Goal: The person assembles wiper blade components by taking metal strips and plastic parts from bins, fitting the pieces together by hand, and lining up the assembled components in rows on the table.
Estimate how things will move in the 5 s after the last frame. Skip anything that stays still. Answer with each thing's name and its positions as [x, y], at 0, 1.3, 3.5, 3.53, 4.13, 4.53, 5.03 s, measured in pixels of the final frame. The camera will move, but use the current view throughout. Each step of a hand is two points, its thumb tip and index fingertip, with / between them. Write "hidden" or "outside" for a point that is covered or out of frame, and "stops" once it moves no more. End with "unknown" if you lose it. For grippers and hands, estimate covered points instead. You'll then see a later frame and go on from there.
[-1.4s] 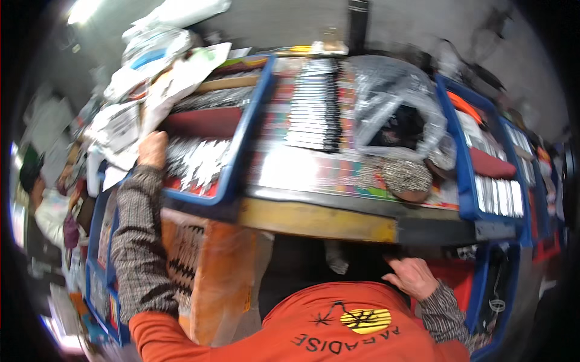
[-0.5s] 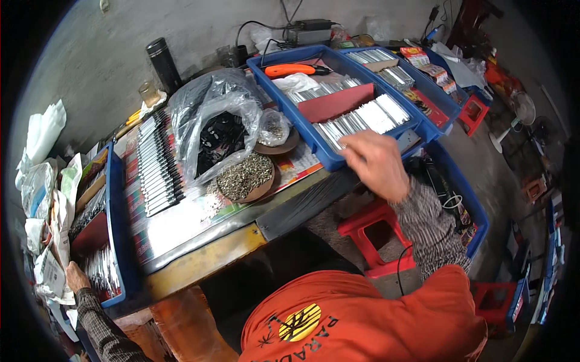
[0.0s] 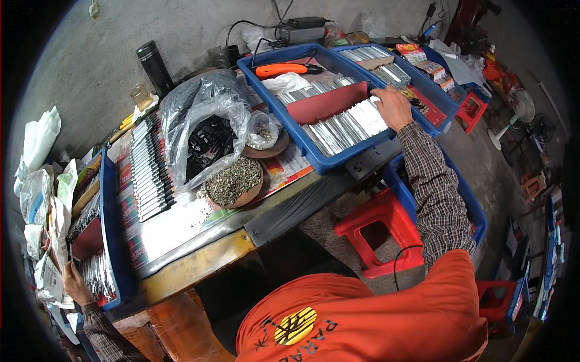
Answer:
silver metal strip: hidden [172, 259] [245, 275] stops
left hand: [69, 264]/[67, 262] [181, 268]/[180, 266] [242, 275]/[243, 267] stops
right hand: [377, 101]/[373, 91] [381, 98]/[384, 93] [254, 279]/[234, 258] stops

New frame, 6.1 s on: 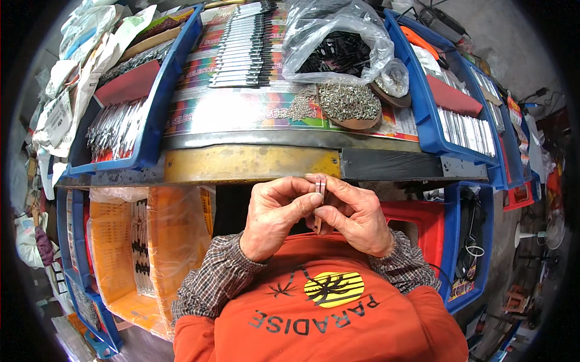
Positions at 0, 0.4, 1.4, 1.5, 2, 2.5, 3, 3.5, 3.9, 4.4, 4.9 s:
silver metal strip: [317, 198] [316, 197] [319, 194] [318, 186] [301, 180] [287, 179] [287, 181] [306, 203] [310, 210] [309, 218] [312, 231]
silver metal channel strip: [322, 201] [320, 200] [322, 194] [321, 187] [304, 181] [290, 180] [290, 182] [308, 204] [312, 211] [311, 219] [313, 232]
black plastic connector: hidden hidden hidden hidden hidden hidden [355, 80] [344, 186] [337, 198] [326, 210] [323, 227]
left hand: [315, 196]/[320, 194] [315, 193]/[319, 192] [320, 207]/[321, 199] [320, 196]/[318, 186] [301, 186]/[300, 175] [286, 184]/[285, 175] [285, 188]/[283, 179] [305, 207]/[306, 198] [310, 214]/[312, 204] [307, 222]/[312, 212] [309, 236]/[311, 228]
right hand: [318, 209]/[309, 176] [317, 208]/[308, 172] [329, 194]/[323, 183] [326, 186]/[321, 175] [349, 101]/[348, 96] [341, 68]/[340, 69] [361, 87]/[353, 70] [345, 193]/[340, 175] [339, 204]/[332, 187] [330, 210]/[323, 202] [324, 231]/[319, 221]

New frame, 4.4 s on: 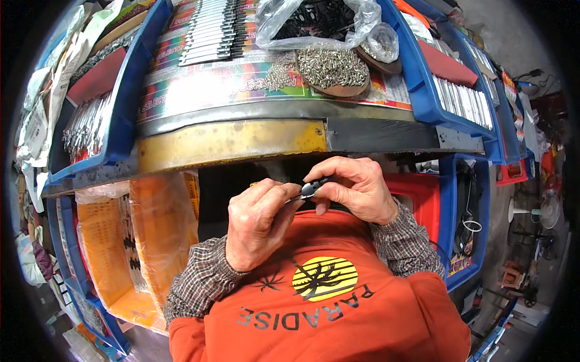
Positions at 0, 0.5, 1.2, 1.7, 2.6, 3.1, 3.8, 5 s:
silver metal strip: [295, 197] [300, 211] hidden hidden hidden hidden hidden hidden
silver metal channel strip: [297, 198] [301, 212] hidden hidden hidden hidden hidden hidden
black plastic connector: [314, 187] [312, 206] [313, 214] [313, 216] [311, 213] [312, 195] [286, 172] [292, 182]
left hand: [293, 202]/[298, 191] [297, 217]/[299, 208] unknown
right hand: [318, 188]/[310, 180] [313, 211]/[307, 200] [315, 218]/[310, 207] [311, 219]/[308, 210] [310, 215]/[306, 208] [317, 197]/[314, 179] [349, 106]/[351, 83] [350, 100]/[348, 91]

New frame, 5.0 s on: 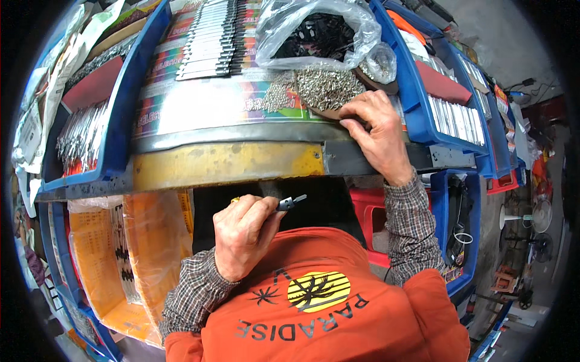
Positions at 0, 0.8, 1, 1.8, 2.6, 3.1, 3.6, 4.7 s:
left hand: [277, 211]/[275, 204] [288, 218]/[284, 210] [289, 221]/[285, 213] [283, 220]/[282, 210] [283, 213]/[282, 205] [281, 212]/[281, 202] [280, 205]/[279, 193] [270, 207]/[268, 198]
right hand: [347, 120]/[346, 112] [303, 206]/[308, 199] [303, 209]/[306, 202] [301, 208]/[300, 199] [301, 208]/[298, 192] [299, 216]/[294, 199] [345, 130]/[351, 115] [340, 120]/[340, 112]

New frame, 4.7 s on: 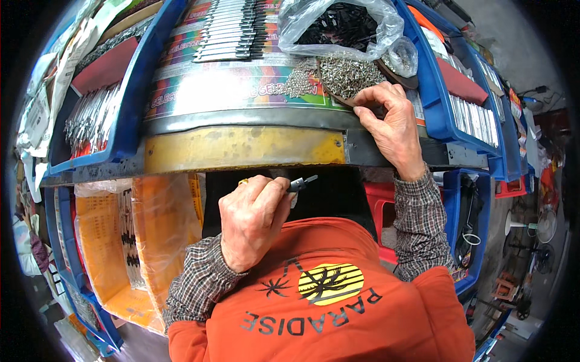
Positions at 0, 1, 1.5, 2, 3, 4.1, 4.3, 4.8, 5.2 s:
silver metal strip: hidden hidden hidden [236, 130] hidden [218, 64] stops
silver metal channel strip: hidden hidden hidden [238, 132] hidden [217, 66] stops
black plastic connector: [300, 184] [305, 194] [300, 192] [254, 122] [246, 64] stops
left hand: [285, 195]/[285, 185] [296, 205]/[294, 193] [290, 202]/[291, 193] [241, 130]/[240, 113] [228, 68]/[235, 60] [123, 100]/[118, 99] [128, 91]/[125, 91] [130, 93]/[128, 91] [116, 101]/[116, 96]
right hand: [359, 111]/[359, 103] [316, 193]/[320, 188] [313, 201]/[310, 190] [339, 147]/[343, 137] [335, 146]/[336, 137] unknown

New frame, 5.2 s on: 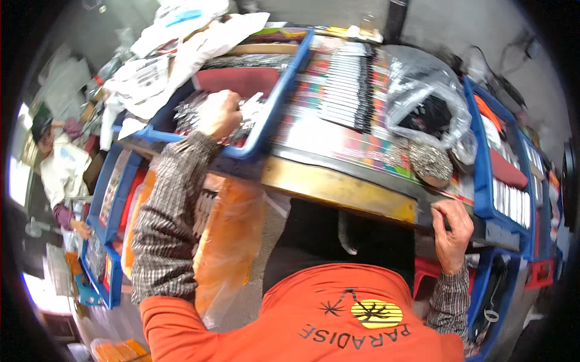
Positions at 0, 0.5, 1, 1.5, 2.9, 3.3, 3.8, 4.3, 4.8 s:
silver metal strip: [253, 100] [235, 85] [289, 128] [332, 151] [386, 231] [387, 235] [388, 233] [388, 229] [384, 245]
silver metal channel strip: hidden hidden hidden hidden [397, 236] [391, 237] [391, 235] [391, 231] [387, 245]
left hand: [235, 111]/[234, 106] [232, 103]/[235, 98] [286, 147]/[288, 141] [328, 167]/[329, 164] [385, 233]/[389, 225] [386, 234]/[391, 227] [386, 232]/[391, 228] [390, 225]/[393, 223] [388, 245]/[390, 243]
right hand: [435, 210]/[437, 206] [489, 199]/[491, 196] [507, 185]/[506, 180] [504, 186]/[506, 181] [388, 245]/[391, 217] [383, 244]/[389, 212] [383, 243]/[388, 212] [383, 239]/[388, 206] [399, 238]/[395, 230]

